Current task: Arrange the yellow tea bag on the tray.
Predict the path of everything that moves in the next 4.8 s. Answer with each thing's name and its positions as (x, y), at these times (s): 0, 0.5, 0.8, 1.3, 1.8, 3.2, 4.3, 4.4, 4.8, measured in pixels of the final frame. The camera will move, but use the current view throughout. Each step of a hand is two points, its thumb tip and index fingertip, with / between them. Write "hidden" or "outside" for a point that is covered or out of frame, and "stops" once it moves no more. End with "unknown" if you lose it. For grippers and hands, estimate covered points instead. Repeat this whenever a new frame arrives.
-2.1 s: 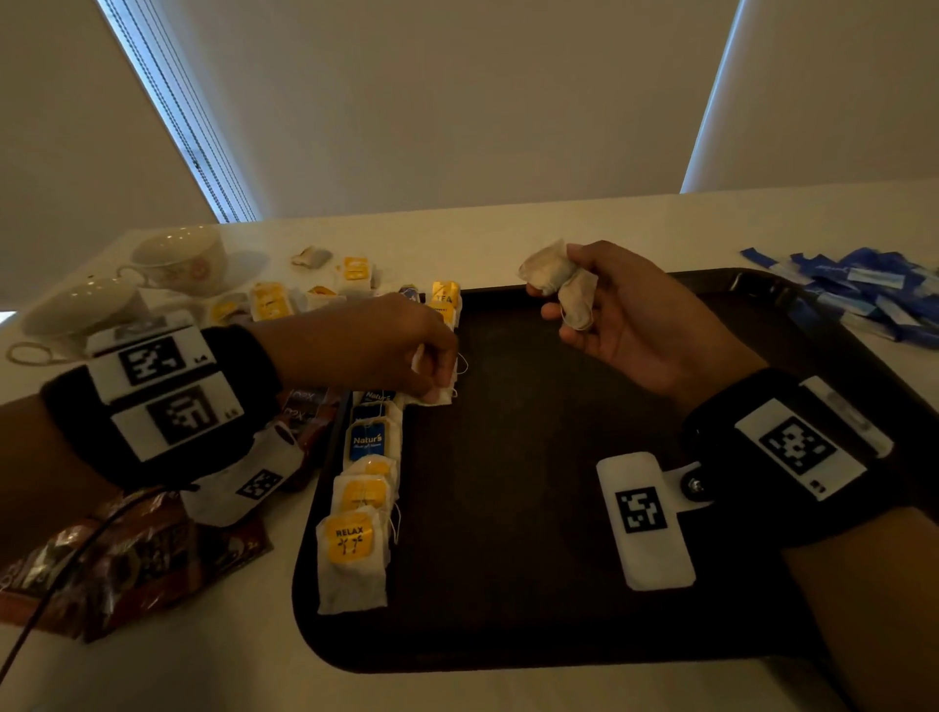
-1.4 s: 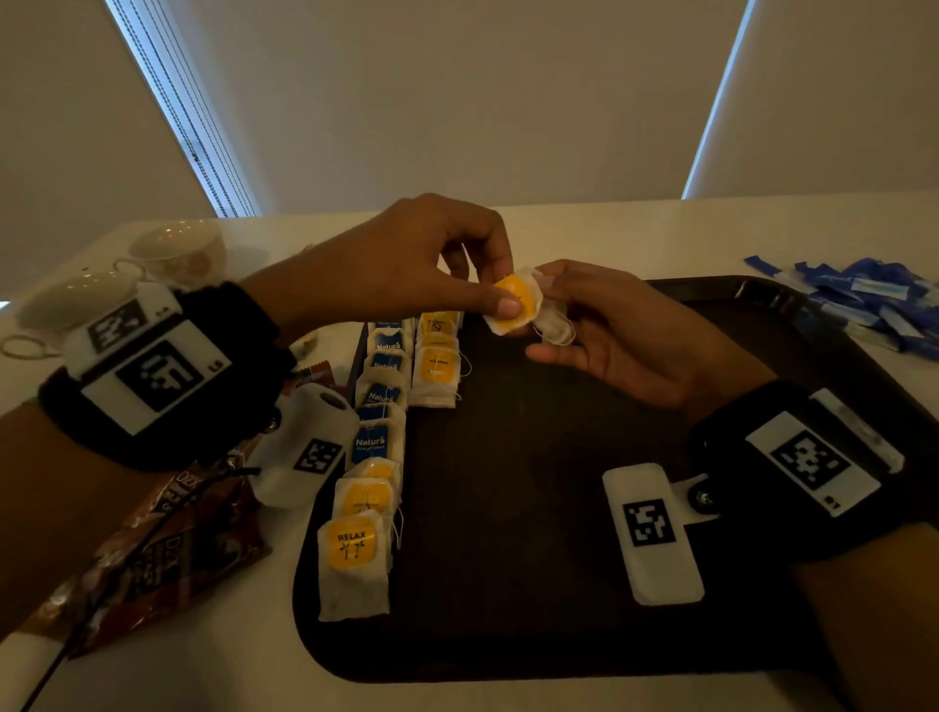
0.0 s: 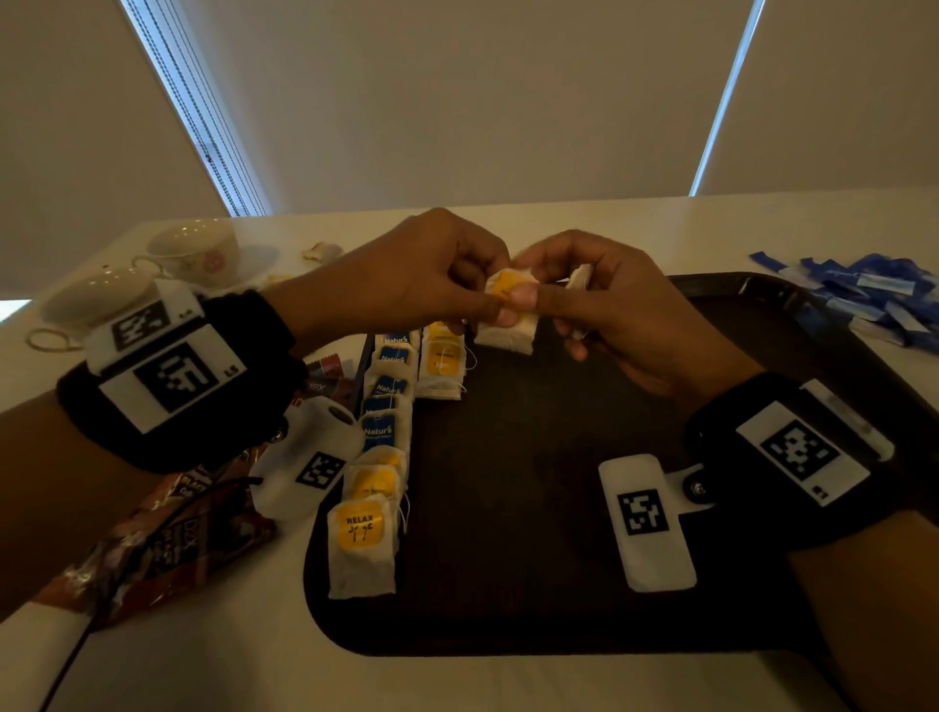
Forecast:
yellow-tag tea bag: (508, 310) (483, 313) (443, 407) (443, 384) (442, 390) (442, 369) stops
yellow-tag tea bag: (578, 282) (566, 323) (578, 319) (586, 303) (558, 304) (484, 365) (444, 404) stops
left hand: (524, 312)/(518, 302) (497, 304)/(490, 297) (458, 402)/(451, 394) (458, 381)/(470, 346) (454, 375)/(470, 370) (449, 216)/(454, 217) (250, 93)/(261, 103) (244, 89)/(252, 101) (221, 76)/(229, 88)
right hand: (518, 295)/(511, 264) (501, 318)/(491, 328) (542, 252)/(520, 282) (566, 260)/(550, 263) (561, 306)/(525, 262) (485, 369)/(486, 360) (459, 377)/(456, 383) (457, 371)/(453, 377) (442, 402)/(449, 391)

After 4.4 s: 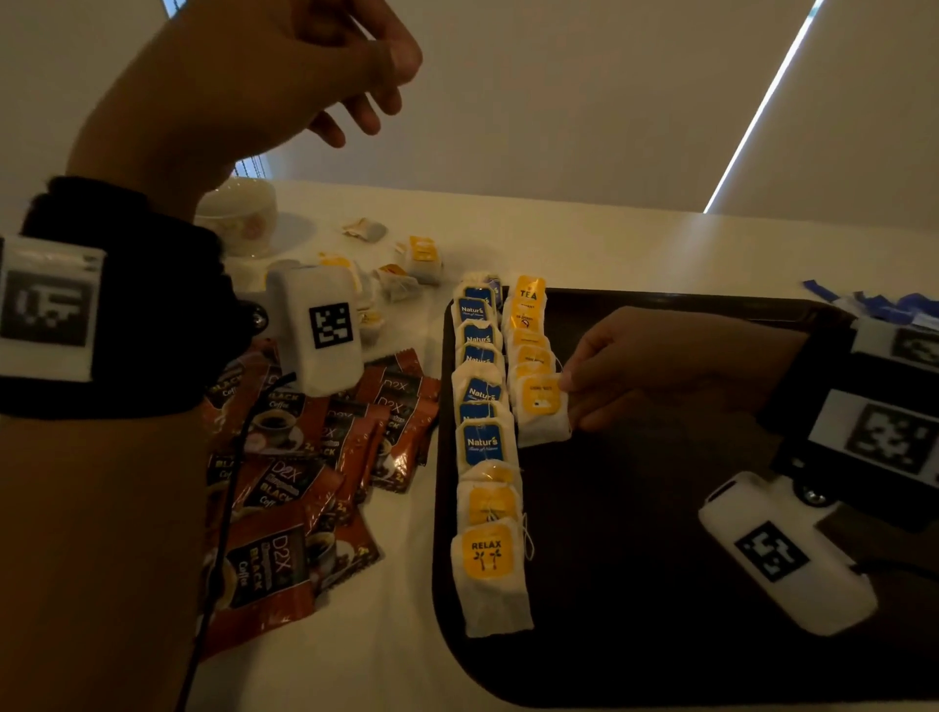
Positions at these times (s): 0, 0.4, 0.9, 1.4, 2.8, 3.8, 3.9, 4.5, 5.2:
yellow-tag tea bag: (424, 258) (424, 258) (424, 258) (424, 258) (416, 260) (545, 252) (557, 255) (609, 237) (565, 436)
yellow-tag tea bag: hidden hidden hidden hidden hidden (574, 220) (594, 221) (635, 243) (712, 224)
left hand: (409, 40)/(414, 56) (388, 20)/(394, 37) (372, 117)/(377, 116) (344, 117)/(343, 116) (349, 148)/(346, 142) (539, 250)/(545, 195) (552, 255)/(581, 187) (594, 231)/(604, 209) (569, 429)/(582, 420)
right hand: (564, 381)/(562, 387) (552, 414)/(559, 402) (486, 239)/(505, 240) (429, 244)/(396, 221) (404, 246)/(399, 231) (564, 231)/(549, 221) (587, 232)/(574, 220) (635, 234)/(635, 216) (719, 207)/(712, 191)

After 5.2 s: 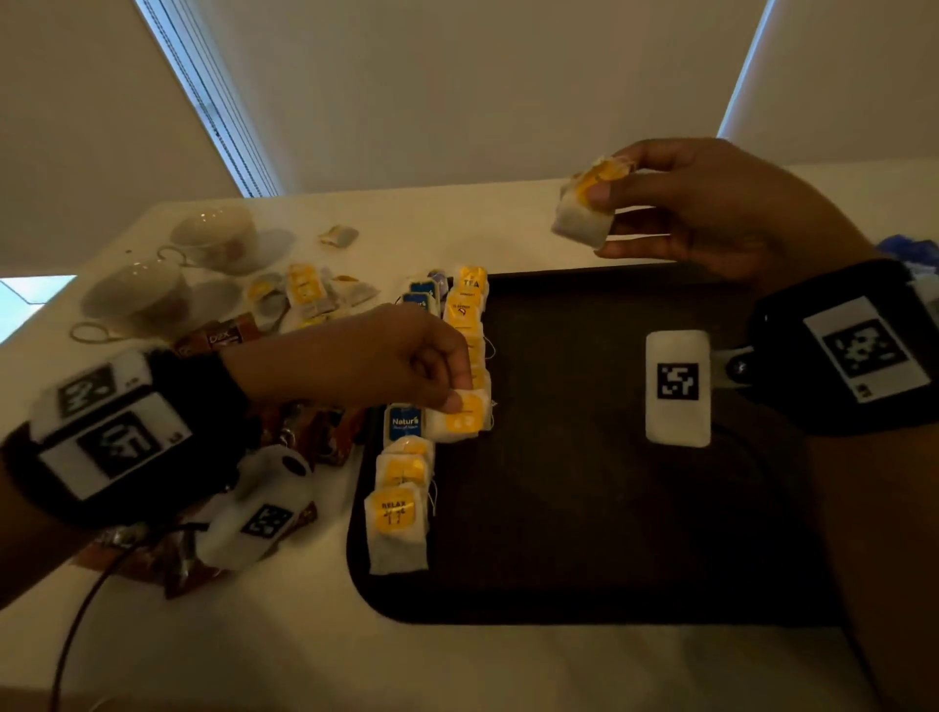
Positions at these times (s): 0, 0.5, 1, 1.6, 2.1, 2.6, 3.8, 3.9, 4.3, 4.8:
yellow-tag tea bag: (585, 208) (566, 226) (538, 248) (475, 311) (490, 504) (507, 564) (492, 462) (499, 458) (468, 457) (463, 439)
yellow-tag tea bag: (607, 172) (585, 191) (552, 211) (442, 287) (455, 474) (450, 521) (360, 477) (358, 474) (355, 467) (347, 470)
left hand: (466, 408)/(474, 400) (466, 397)/(469, 389) (475, 404)/(468, 376) (445, 296)/(472, 270) (453, 468)/(468, 433) (447, 476)/(464, 450) (344, 439)/(351, 426) (344, 437)/(350, 423) (339, 436)/(347, 425) (336, 445)/(347, 425)
right hand: (586, 193)/(582, 178) (565, 211)/(562, 199) (534, 234)/(532, 219) (478, 288)/(464, 277) (490, 484)/(507, 432) (530, 544)/(509, 481) (499, 443)/(495, 442) (504, 439)/(500, 437) (478, 435)/(471, 438) (465, 412)/(466, 414)

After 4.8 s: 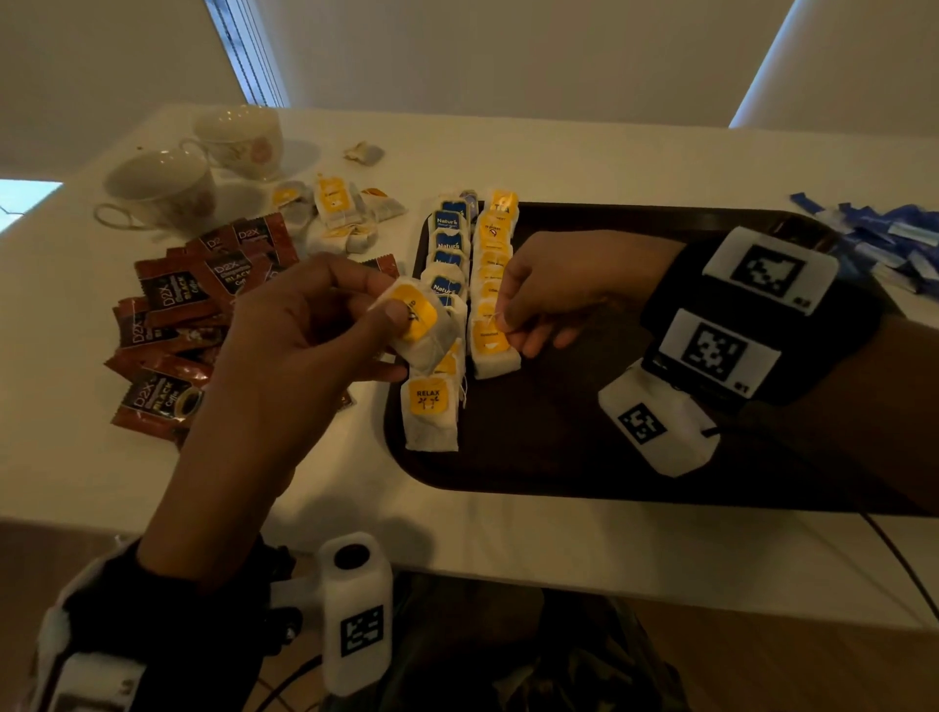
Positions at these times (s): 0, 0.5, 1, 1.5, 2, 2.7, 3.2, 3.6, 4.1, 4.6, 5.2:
yellow-tag tea bag: (493, 345) (492, 344) (491, 334) (489, 323) (489, 323) (489, 323) (489, 323) (489, 323) (489, 323) (489, 323) hidden
yellow-tag tea bag: (418, 323) (423, 325) (472, 344) (507, 378) (497, 367) (493, 361) (494, 352) stops
yellow-tag tea bag: (381, 204) (381, 204) (381, 204) (381, 204) (381, 204) (381, 204) (381, 204) (381, 204) (379, 203) (437, 124) (552, 256)
yellow-tag tea bag: hidden hidden hidden hidden hidden hidden hidden (319, 152) (363, 156) (419, 160) (500, 276)
left hand: (403, 306)/(409, 294) (402, 308)/(412, 296) (454, 321)/(460, 302) (414, 273)/(413, 256) (354, 254)/(356, 241) (326, 119)/(323, 108) (334, 204)/(346, 189) (321, 135)/(327, 136) (363, 196)/(365, 200) (427, 141)/(430, 134) (512, 245)/(522, 234)
right hand: (497, 319)/(495, 326) (486, 335)/(507, 323) (466, 326)/(461, 322) (509, 356)/(504, 352) (488, 343)/(506, 333) (477, 344)/(486, 326) (601, 317)/(563, 291) (623, 303)/(574, 295) (627, 289)/(581, 279) (639, 228)/(588, 235) (537, 241)/(536, 227)

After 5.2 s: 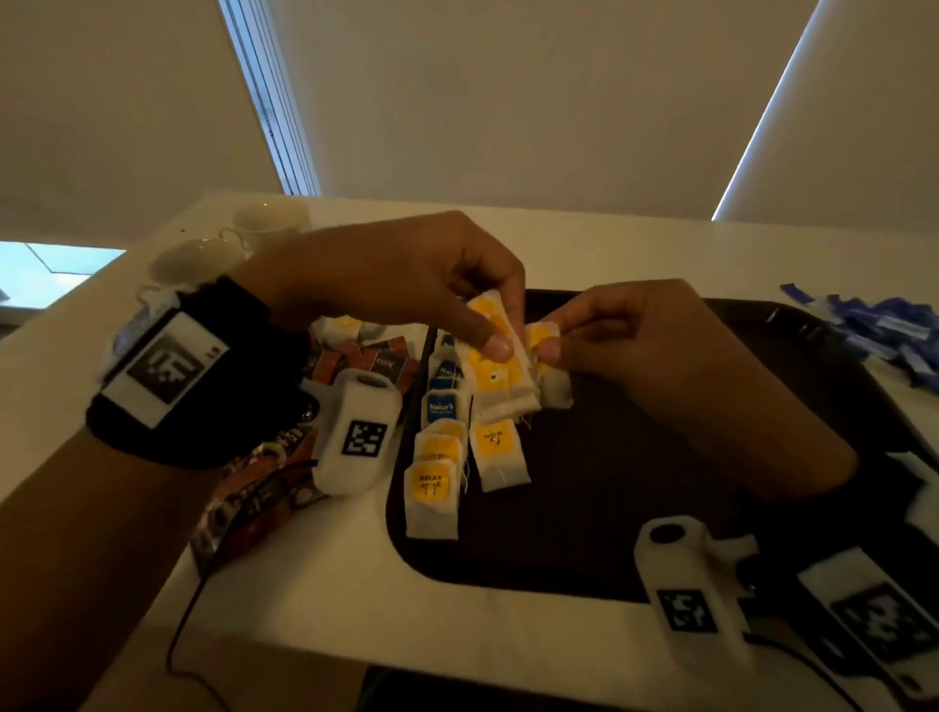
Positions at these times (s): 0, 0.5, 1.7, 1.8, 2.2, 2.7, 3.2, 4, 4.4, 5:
yellow-tag tea bag: (549, 364) (498, 483) (483, 464) (482, 462) (483, 454) (484, 456) (484, 456) hidden hidden hidden
yellow-tag tea bag: (502, 377) (448, 320) (431, 333) (431, 332) (443, 354) (496, 383) (501, 388) (488, 487) (491, 479) (488, 477)
yellow-tag tea bag: (491, 338) (423, 290) (408, 303) (408, 302) (424, 322) (476, 347) (473, 346) (443, 353) (431, 354) (437, 378)
yellow-tag tea bag: (486, 310) (404, 265) (391, 277) (391, 277) (411, 301) hidden hidden (426, 322) (414, 323) (426, 349)
left hand: (512, 351)/(522, 339) (442, 292)/(441, 278) (426, 304)/(433, 287) (428, 302)/(433, 287) (442, 328)/(448, 313) (466, 329)/(477, 325) (469, 348)/(477, 357) (425, 333)/(429, 340) (415, 330)/(418, 337) (428, 361)/(424, 360)
right hand: (536, 346)/(535, 334) (503, 467)/(497, 456) (475, 488)/(497, 460) (475, 482)/(496, 456) (466, 436)/(489, 409) (482, 377)/(490, 358) (495, 377)/(486, 340) (489, 486)/(488, 462) (475, 483)/(485, 439) (463, 469)/(474, 441)

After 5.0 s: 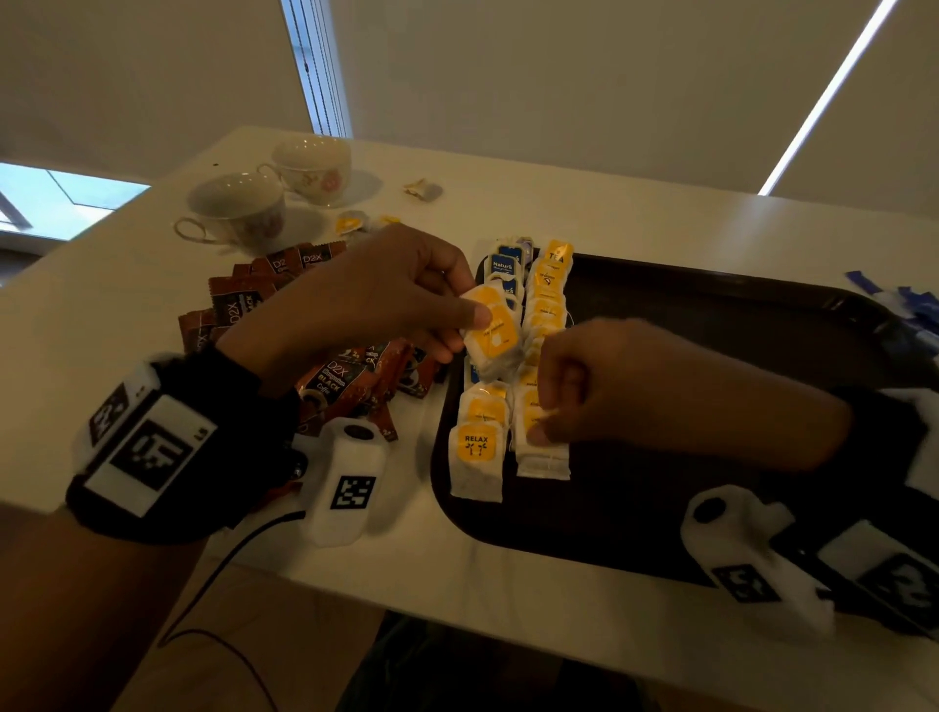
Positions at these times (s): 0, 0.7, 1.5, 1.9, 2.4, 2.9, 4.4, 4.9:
yellow-tag tea bag: (541, 442) (540, 407) hidden hidden hidden hidden hidden hidden
yellow-tag tea bag: (494, 335) (556, 460) (539, 469) (527, 462) (531, 444) hidden (532, 448) (532, 448)
yellow-tag tea bag: (486, 304) (485, 317) (485, 332) (484, 331) (488, 348) (534, 489) (536, 503) (536, 503)
left hand: (489, 316)/(481, 316) (495, 321)/(486, 321) (494, 333)/(487, 331) (493, 333)/(486, 331) (499, 352)/(498, 345) (546, 466)/(538, 477) unknown
right hand: (517, 431)/(531, 404) (558, 437)/(559, 418) (534, 514)/(522, 474) (511, 501)/(505, 453) (512, 465)/(512, 422) (586, 467)/(581, 413) unknown

